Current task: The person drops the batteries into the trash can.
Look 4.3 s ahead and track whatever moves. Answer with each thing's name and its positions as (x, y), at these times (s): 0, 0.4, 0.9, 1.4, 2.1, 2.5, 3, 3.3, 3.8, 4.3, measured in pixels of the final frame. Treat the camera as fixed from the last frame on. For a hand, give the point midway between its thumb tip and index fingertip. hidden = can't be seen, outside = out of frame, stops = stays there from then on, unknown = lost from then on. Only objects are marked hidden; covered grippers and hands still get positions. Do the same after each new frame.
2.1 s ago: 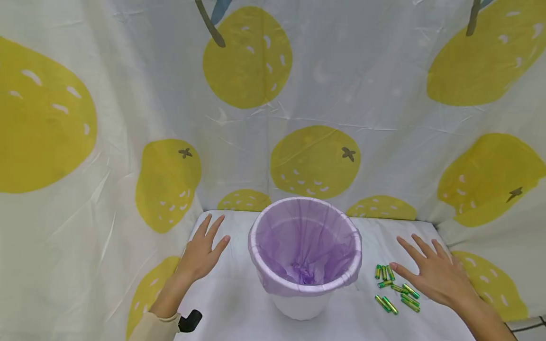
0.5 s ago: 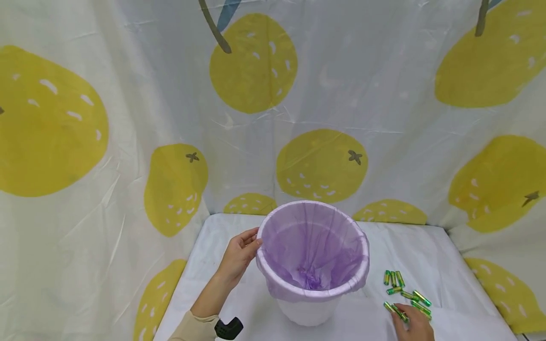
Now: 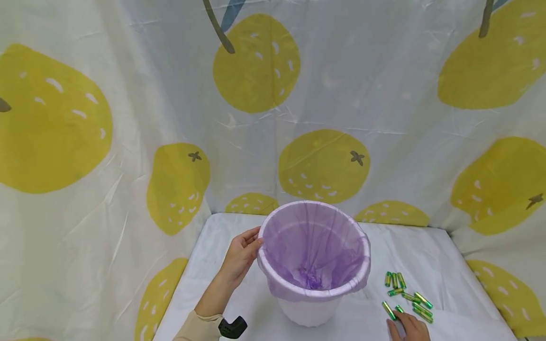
green and gold battery: (389, 311) (390, 313) (390, 300) (396, 280) (396, 243) (378, 231) (356, 223) (342, 217) (325, 222) (309, 278)
right hand: (399, 321) (402, 322) (402, 305) (407, 282) (408, 246) (391, 235) (368, 226) (353, 220) (334, 221) (335, 227)

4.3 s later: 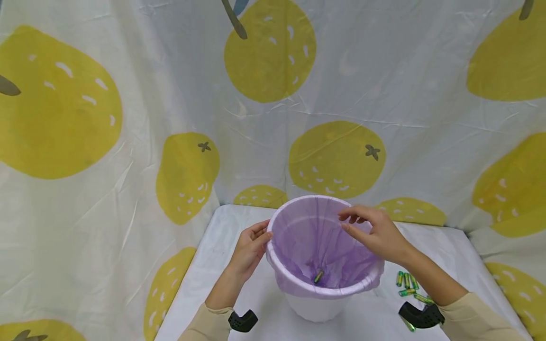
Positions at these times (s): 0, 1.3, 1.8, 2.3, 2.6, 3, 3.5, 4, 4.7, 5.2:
green and gold battery: (409, 324) (409, 324) (409, 324) (409, 324) (409, 324) (409, 324) (409, 324) (410, 318) (414, 313) (414, 310)
right hand: (347, 224) (392, 235) (403, 242) (410, 262) (412, 275) (417, 292) (415, 311) (412, 316) (418, 312) (420, 308)

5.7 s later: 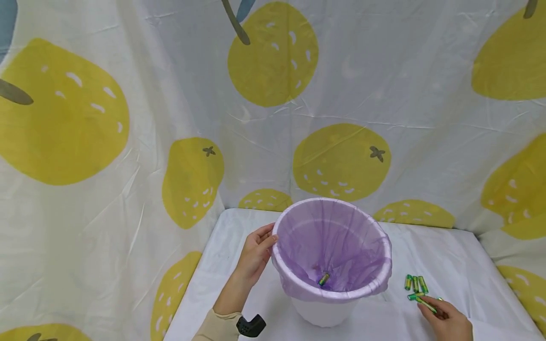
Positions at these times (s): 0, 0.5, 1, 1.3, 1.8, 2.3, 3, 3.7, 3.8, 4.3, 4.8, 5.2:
green and gold battery: (426, 304) (422, 291) (423, 284) (426, 279) (427, 271) (423, 256) (409, 235) (362, 220) (357, 219) (345, 220) (321, 274) (321, 274)
right hand: (431, 303) (425, 289) (423, 282) (427, 278) (428, 271) (424, 257) (410, 238) (363, 223) (358, 224) (345, 223) (343, 216) (358, 222)

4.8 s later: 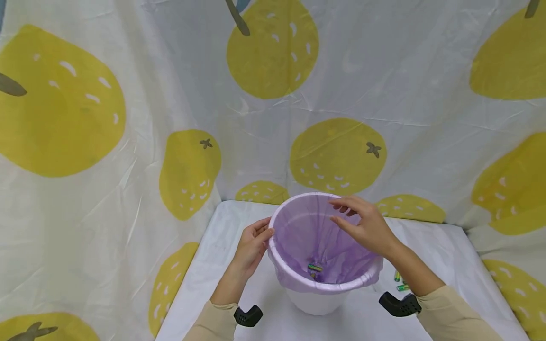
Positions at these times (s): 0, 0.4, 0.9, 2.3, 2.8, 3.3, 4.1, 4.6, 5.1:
right hand: (338, 213) (352, 219) (377, 225) (426, 261) (437, 285) (442, 312) (446, 321) (442, 320) unknown

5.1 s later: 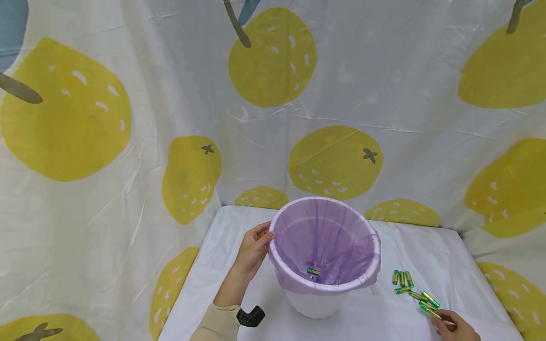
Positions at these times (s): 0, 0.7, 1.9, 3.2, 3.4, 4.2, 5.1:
green and gold battery: (431, 310) (439, 305) (419, 262) (392, 227) (383, 219) (348, 209) (317, 268)

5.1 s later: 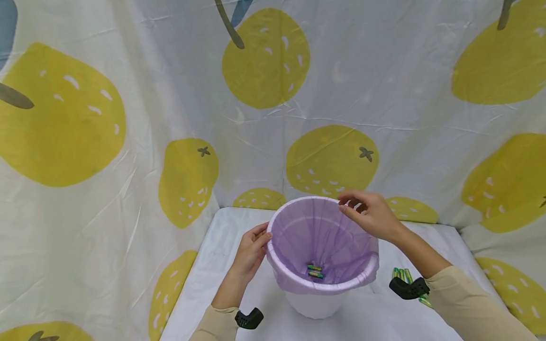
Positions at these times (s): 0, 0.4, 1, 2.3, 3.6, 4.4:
right hand: (346, 207) (351, 208) (366, 213) (386, 226) (406, 244) (419, 270)

